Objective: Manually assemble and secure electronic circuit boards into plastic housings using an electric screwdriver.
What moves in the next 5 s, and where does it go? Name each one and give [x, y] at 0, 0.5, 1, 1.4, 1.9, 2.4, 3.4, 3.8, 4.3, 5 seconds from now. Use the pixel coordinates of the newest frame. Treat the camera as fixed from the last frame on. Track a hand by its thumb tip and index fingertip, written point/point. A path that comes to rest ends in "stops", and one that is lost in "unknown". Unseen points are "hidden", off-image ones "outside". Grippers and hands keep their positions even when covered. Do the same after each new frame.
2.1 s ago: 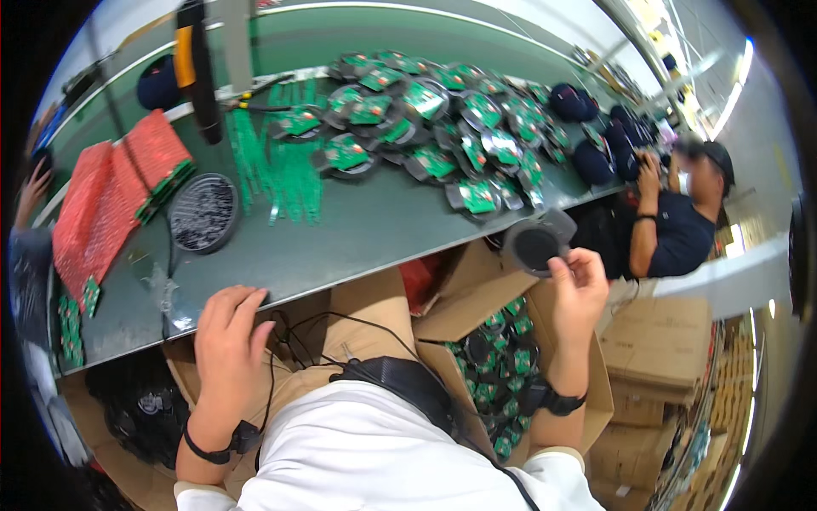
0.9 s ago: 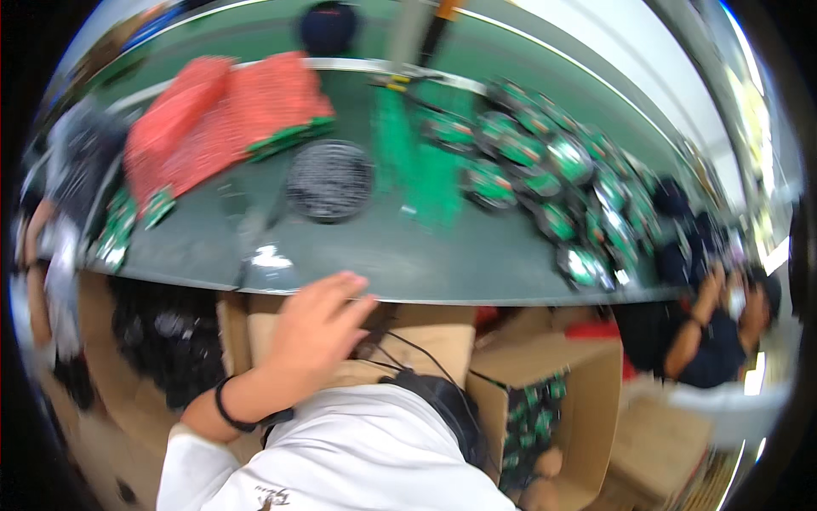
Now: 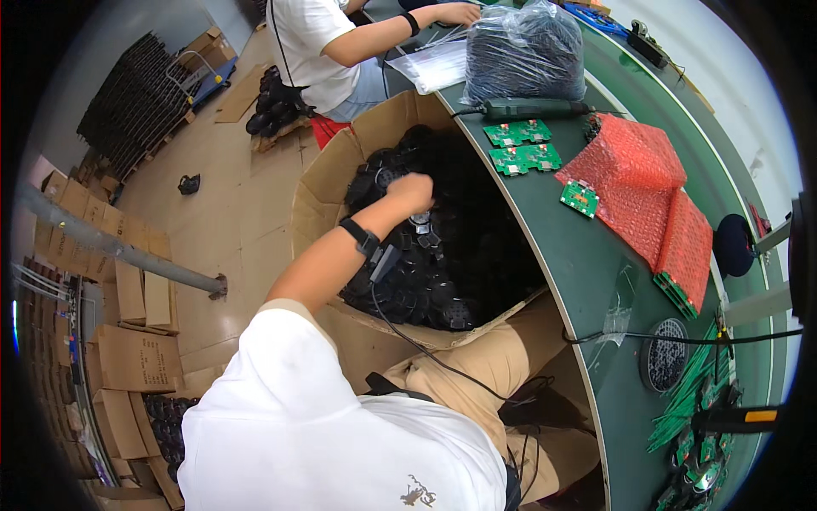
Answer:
round black plastic housing: hidden hidden [417, 239] [466, 205] [652, 185] [621, 407] [627, 430] stops
round black plastic housing: hidden hidden hidden [455, 236] [636, 217] stops
small green circuit board: [580, 198] [580, 198] [580, 198] [580, 198] [580, 198] [580, 198] [630, 287] [639, 444] [606, 451] [601, 459]
left hand: [428, 202]/[421, 197] [420, 282]/[418, 251] [412, 246]/[410, 231] [453, 205]/[463, 188] [655, 180]/[646, 161] [634, 405]/[646, 383] [620, 272]/[614, 280] [629, 430]/[623, 427] [613, 452]/[619, 445] [591, 467]/[625, 440]
right hand: outside [614, 453]/[612, 462] [612, 455]/[612, 464] [611, 456]/[610, 462] [601, 457]/[603, 462] [631, 425]/[649, 413] [620, 454]/[620, 457] [623, 457]/[642, 455] [612, 460]/[623, 449] [613, 467]/[626, 457]

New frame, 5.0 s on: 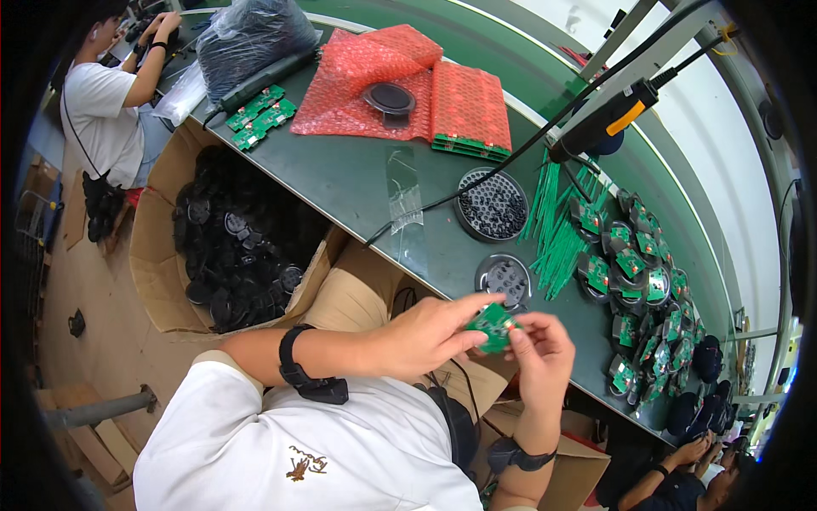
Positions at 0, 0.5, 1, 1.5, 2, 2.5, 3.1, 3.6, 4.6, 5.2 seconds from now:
round black plastic housing: [503, 281] [504, 285] [503, 288] [500, 300] [496, 307] [495, 308] [492, 309] [496, 299] [486, 293] [486, 292]
small green circuit board: [493, 328] [512, 287] [506, 287] hidden hidden hidden hidden hidden [486, 298] [485, 297]
left hand: [479, 341]/[499, 296] [474, 319]/[502, 268] [475, 313]/[503, 284] [482, 309]/[498, 280] [472, 309]/[498, 283] [470, 307]/[498, 282] [459, 300]/[497, 287] [459, 288]/[489, 278] [464, 351]/[476, 307] [463, 351]/[476, 308]
right hand: [515, 328]/[523, 312] [531, 286]/[532, 279] [525, 299]/[532, 283] [504, 310]/[510, 290] [502, 316]/[506, 295] [500, 319]/[504, 295] [497, 321]/[503, 301] [502, 306]/[507, 287] [492, 312]/[515, 297] [491, 314]/[514, 297]

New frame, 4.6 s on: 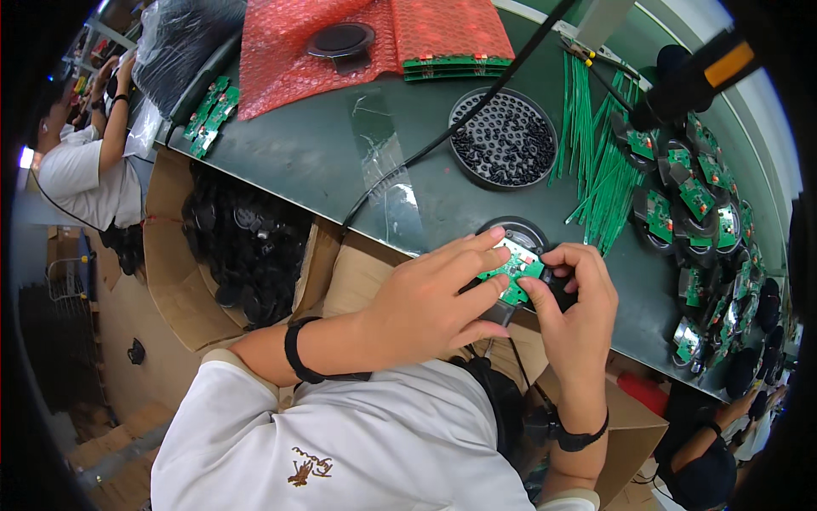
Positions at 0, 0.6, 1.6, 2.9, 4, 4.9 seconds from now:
small green circuit board: [513, 270] [512, 268] [519, 265] [519, 265] [523, 262] [526, 258]
black and orange electric screwdriver: [700, 77] [700, 77] [700, 77] [714, 210] [678, 194] [658, 180]
left hand: [492, 338]/[501, 282] [490, 339]/[502, 284] [502, 159]/[502, 157] [504, 249]/[520, 228] [502, 317]/[507, 257] [504, 314]/[507, 257]
right hand: [527, 281]/[554, 261] [524, 285]/[552, 262] [700, 144]/[720, 122] [687, 140]/[691, 124] [621, 127]/[638, 123] [564, 140]/[605, 140]

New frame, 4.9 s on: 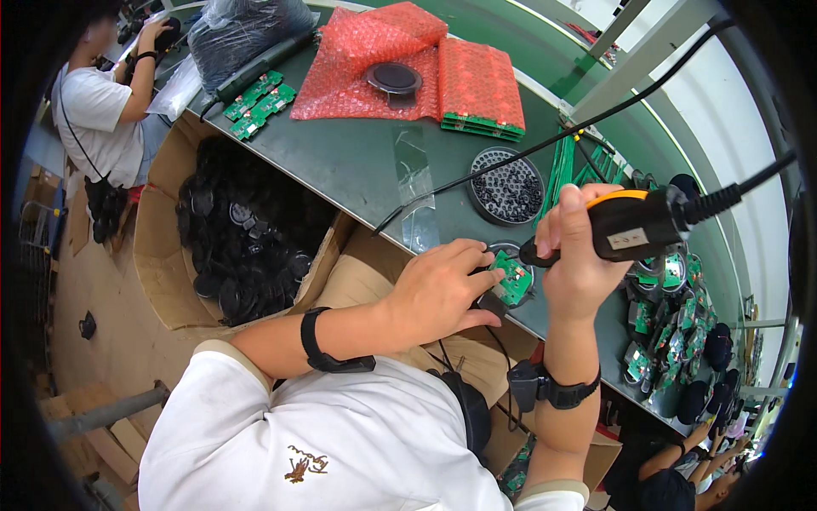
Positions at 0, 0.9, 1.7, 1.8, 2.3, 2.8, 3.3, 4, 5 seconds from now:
round black plastic housing: [508, 276] [536, 312] [553, 463] [533, 453] [517, 460] hidden hidden hidden hidden
small green circuit board: [512, 277] [534, 316] [555, 463] [534, 452] [516, 462] hidden hidden hidden hidden
small green circuit board: [249, 124] [249, 124] [249, 124] [249, 124] [249, 124] [249, 124] [249, 124] [247, 113] [451, 240]
small green circuit board: [278, 98] [278, 98] [278, 98] [278, 98] [278, 98] [278, 98] [278, 98] [275, 97] [492, 241]
black and orange electric screwdriver: [615, 227] [617, 110] stops
left hand: [490, 321]/[497, 275] [491, 341]/[511, 306] [472, 249]/[481, 246] [474, 249]/[483, 247] [466, 248]/[478, 247] [465, 254]/[477, 254] [420, 199]/[428, 189] [255, 117]/[250, 116] [463, 235]/[448, 224]
right hand: [561, 190]/[584, 193] [554, 325]/[564, 301] [559, 477]/[562, 472] [538, 465]/[540, 461] [526, 472]/[529, 467] [437, 507]/[434, 505] [674, 397]/[669, 396] [549, 448]/[545, 440] [477, 228]/[497, 230]

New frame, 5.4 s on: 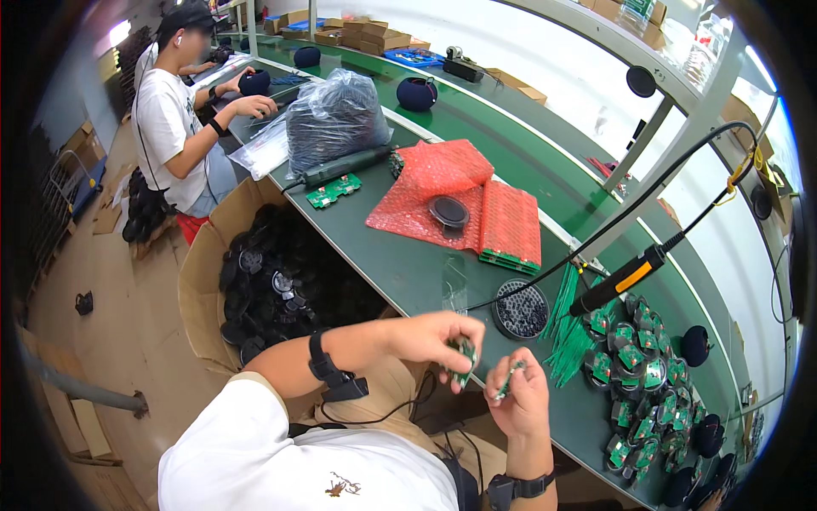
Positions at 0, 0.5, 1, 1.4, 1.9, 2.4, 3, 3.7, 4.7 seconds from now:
round black plastic housing: [448, 213] [448, 213] [471, 285] [505, 374] [514, 377] [517, 375] [509, 373] stops
small green circuit board: [462, 359] [424, 284] [397, 231] stops
small green circuit board: [511, 378] [561, 397] [563, 401] [564, 403] [562, 393] [528, 395] [531, 373] [514, 377] [510, 381]
left hand: [468, 363]/[469, 356] [429, 219]/[435, 207] [483, 256]/[480, 255] [531, 380]/[532, 373] [500, 414]/[521, 384] [519, 384]/[530, 376] [492, 403]/[516, 354] [489, 409]/[510, 371] [483, 406]/[503, 378]
right hand: [516, 370]/[515, 364] [559, 386]/[567, 386] [560, 389]/[569, 387] [565, 390]/[573, 389] [566, 390]/[574, 380] [547, 393]/[551, 379] [540, 381]/[553, 364] [519, 389]/[529, 372] [514, 393]/[525, 376]

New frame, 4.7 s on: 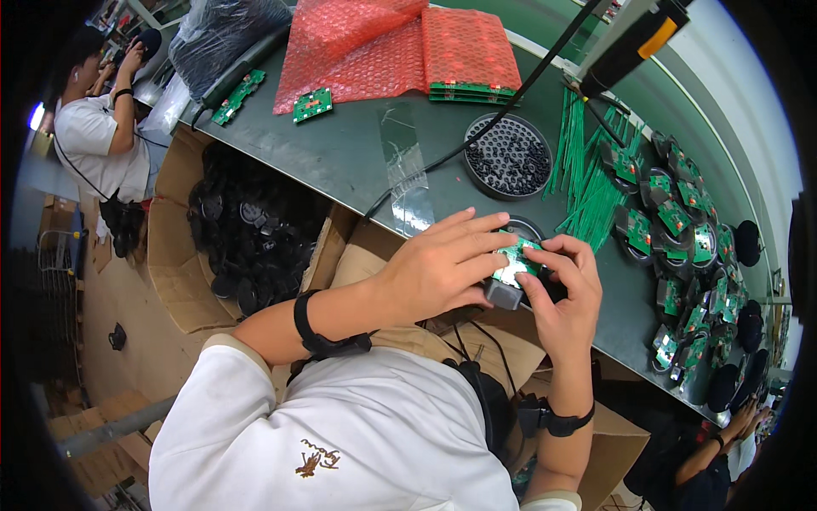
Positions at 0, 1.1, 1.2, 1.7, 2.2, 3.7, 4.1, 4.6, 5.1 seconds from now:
round black plastic housing: [513, 259] [536, 265] [538, 268] [529, 251] [517, 254] [512, 261] stops
small green circuit board: [516, 262] hidden hidden [529, 242] [520, 258] [515, 262] stops
black and orange electric screwdriver: [636, 46] [636, 46] [636, 46] [636, 46] [636, 46] [643, 101] [683, 187] [689, 202] [675, 195]
left hand: [483, 304]/[502, 261] [520, 275]/[531, 244] [521, 277]/[533, 247] [509, 269]/[523, 245] [492, 320]/[509, 270] [507, 165]/[508, 161] [516, 172]/[522, 165] [494, 233]/[501, 226] [502, 247]/[514, 232]
right hand: [524, 279]/[533, 254] [537, 271]/[546, 253] [537, 271]/[547, 254] [539, 278]/[541, 257] [538, 266]/[551, 260] [590, 124]/[601, 83] [654, 194]/[632, 132] [672, 191]/[653, 155] [627, 144]/[630, 125]

